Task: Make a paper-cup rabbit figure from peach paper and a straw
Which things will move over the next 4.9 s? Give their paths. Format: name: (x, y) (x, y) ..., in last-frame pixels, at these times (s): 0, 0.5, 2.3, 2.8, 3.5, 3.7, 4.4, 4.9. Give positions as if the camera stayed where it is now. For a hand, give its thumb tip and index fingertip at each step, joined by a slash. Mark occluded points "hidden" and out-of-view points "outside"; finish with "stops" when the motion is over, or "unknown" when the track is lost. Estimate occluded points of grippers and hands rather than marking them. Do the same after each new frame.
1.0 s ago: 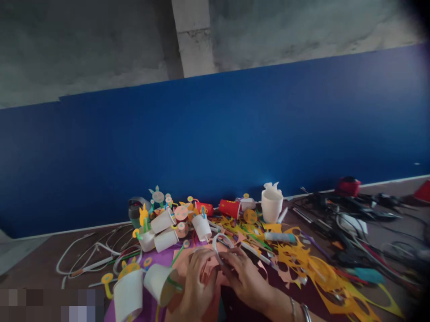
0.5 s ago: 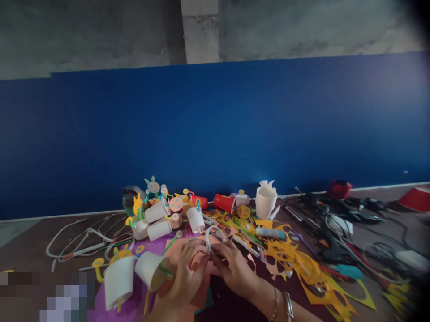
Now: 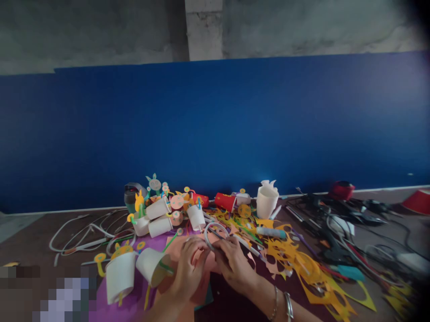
white paper cup with straws: (152, 266) (152, 266) hidden (185, 257) (205, 259) stops
white tape roll: (216, 235) (217, 237) hidden (247, 224) stops
black-handled scissors: hidden hidden (223, 242) (232, 255) hidden hidden hidden hidden
left hand: (208, 250)/(208, 252) (208, 249)/(208, 253) (164, 267)/(169, 271) (189, 231)/(192, 232) (210, 229)/(205, 215) (212, 234)/(208, 219) (209, 235)/(205, 219) (209, 234)/(206, 219)
right hand: (217, 253)/(212, 253) (219, 253)/(213, 252) (225, 235)/(221, 237) (223, 234)/(224, 220) (217, 231)/(224, 210) (212, 227)/(216, 207) (214, 224)/(213, 216) (215, 229)/(213, 232)

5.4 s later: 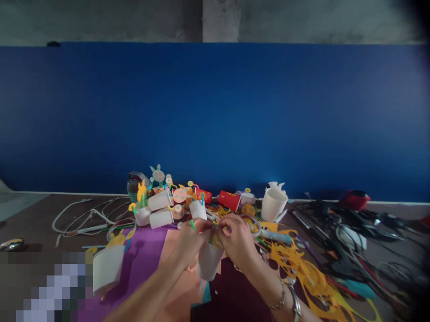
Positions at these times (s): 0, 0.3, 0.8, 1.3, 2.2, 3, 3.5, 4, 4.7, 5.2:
white paper cup with straws: (210, 259) (210, 258) (213, 273) (215, 277) (210, 243) (210, 243) (209, 249) (210, 265) (206, 259) (207, 253)
left hand: (214, 231)/(218, 227) (214, 227)/(216, 226) (214, 230)/(211, 236) (215, 231)/(218, 234) (207, 229)/(208, 235) (209, 230)/(209, 239) (211, 228)/(211, 233) (218, 243)/(215, 211) (212, 235)/(205, 205) (211, 227)/(205, 207)
right hand: (220, 229)/(218, 232) (220, 227)/(220, 230) (219, 234)/(221, 235) (223, 234)/(225, 237) (216, 229)/(216, 235) (218, 230)/(216, 236) (222, 225)/(220, 230) (215, 227)/(209, 225) (234, 212)/(231, 204) (232, 214)/(226, 210)

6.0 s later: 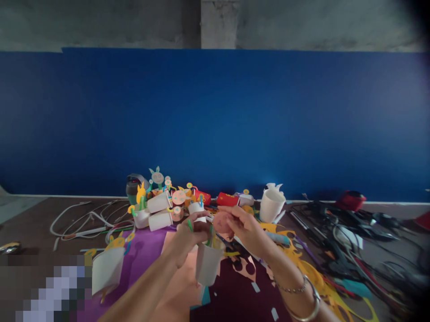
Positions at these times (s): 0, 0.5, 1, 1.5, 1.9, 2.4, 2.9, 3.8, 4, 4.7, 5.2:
white paper cup with straws: (208, 263) (211, 268) (212, 271) (211, 272) (210, 262) (211, 260) (213, 264) (214, 261) (215, 262) (210, 255) (214, 251)
peach paper circle: (224, 224) (220, 232) (219, 232) (217, 231) (215, 225) (214, 222) (215, 224) (215, 224) (216, 226) (216, 219) (225, 218)
left hand: (211, 235)/(208, 214) (212, 245)/(215, 220) (213, 247)/(218, 221) (219, 239)/(214, 219) (217, 230)/(211, 216) (214, 225)/(214, 227) (216, 226)/(214, 231) (217, 226)/(215, 227) (218, 227)/(214, 235) (211, 227)/(210, 229) (223, 243)/(222, 226)
right hand: (227, 220)/(219, 209) (224, 228)/(215, 222) (222, 225)/(214, 220) (220, 226)/(214, 221) (216, 229)/(215, 229) (216, 229)/(212, 226) (216, 230)/(213, 232) (215, 234)/(221, 237) (214, 235)/(225, 240) (217, 223)/(218, 226) (220, 221)/(223, 225)

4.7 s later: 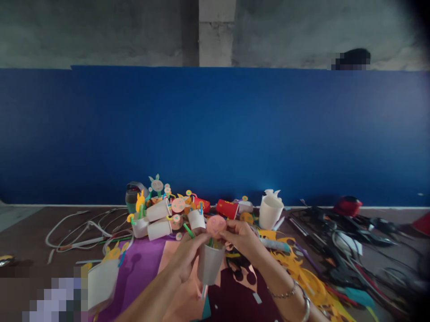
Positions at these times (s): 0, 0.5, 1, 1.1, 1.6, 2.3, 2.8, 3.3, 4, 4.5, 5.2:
white paper cup with straws: (210, 264) (215, 259) (216, 257) (216, 257) (217, 256) (211, 243) (212, 247) (218, 244) (220, 253) (220, 265) (219, 250)
peach paper circle: (216, 226) (225, 225) (226, 225) (226, 225) (227, 226) (211, 212) (207, 216) (214, 218) (215, 227) (214, 238) (216, 224)
left hand: (212, 235)/(210, 236) (223, 250)/(222, 233) (230, 254)/(221, 232) (230, 253)/(221, 231) (229, 252)/(217, 224) (215, 236)/(210, 220) (209, 222)/(208, 224) (201, 251)/(203, 251) (200, 263)/(204, 267) (202, 250)/(205, 251) (202, 251)/(204, 250)
right hand: (217, 230)/(218, 234) (219, 228)/(222, 233) (220, 226)/(224, 233) (220, 226)/(223, 232) (221, 224)/(227, 235) (218, 231)/(217, 224) (215, 241)/(216, 228) (218, 236)/(224, 233) (222, 243)/(224, 238) (221, 252)/(224, 248) (222, 240)/(225, 243)

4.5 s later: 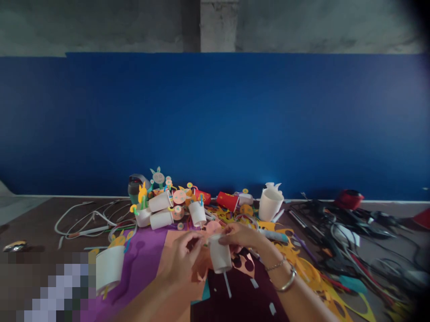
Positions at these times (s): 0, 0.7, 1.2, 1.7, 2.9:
white paper cup with straws: (220, 253) (219, 239) (217, 250) (218, 249) (214, 257)
peach paper circle: (214, 228) (216, 215) (215, 227) (216, 224) (213, 231)
right hand: (220, 241)/(224, 237) (221, 230)/(224, 233) (219, 240)/(222, 238) (222, 238)/(226, 239) (215, 240)/(222, 244)

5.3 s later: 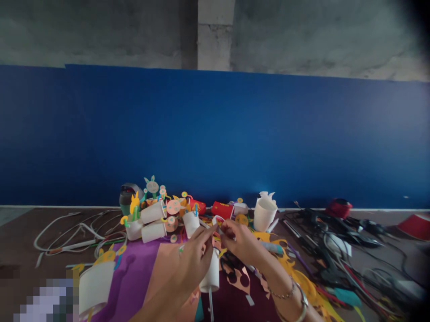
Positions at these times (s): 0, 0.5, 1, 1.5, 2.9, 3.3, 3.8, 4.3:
left hand: (212, 238)/(219, 226) (210, 232)/(211, 236) (209, 232)/(210, 238) (209, 235)/(210, 240) (210, 233)/(210, 221) (212, 241)/(214, 228) (215, 249)/(217, 231) (215, 244)/(213, 230)
right hand: (224, 236)/(222, 237) (220, 240)/(216, 238) (217, 235)/(215, 239) (216, 237)/(217, 243) (218, 232)/(218, 238) (214, 242)/(211, 249) (216, 244)/(216, 248) (213, 236)/(213, 241)

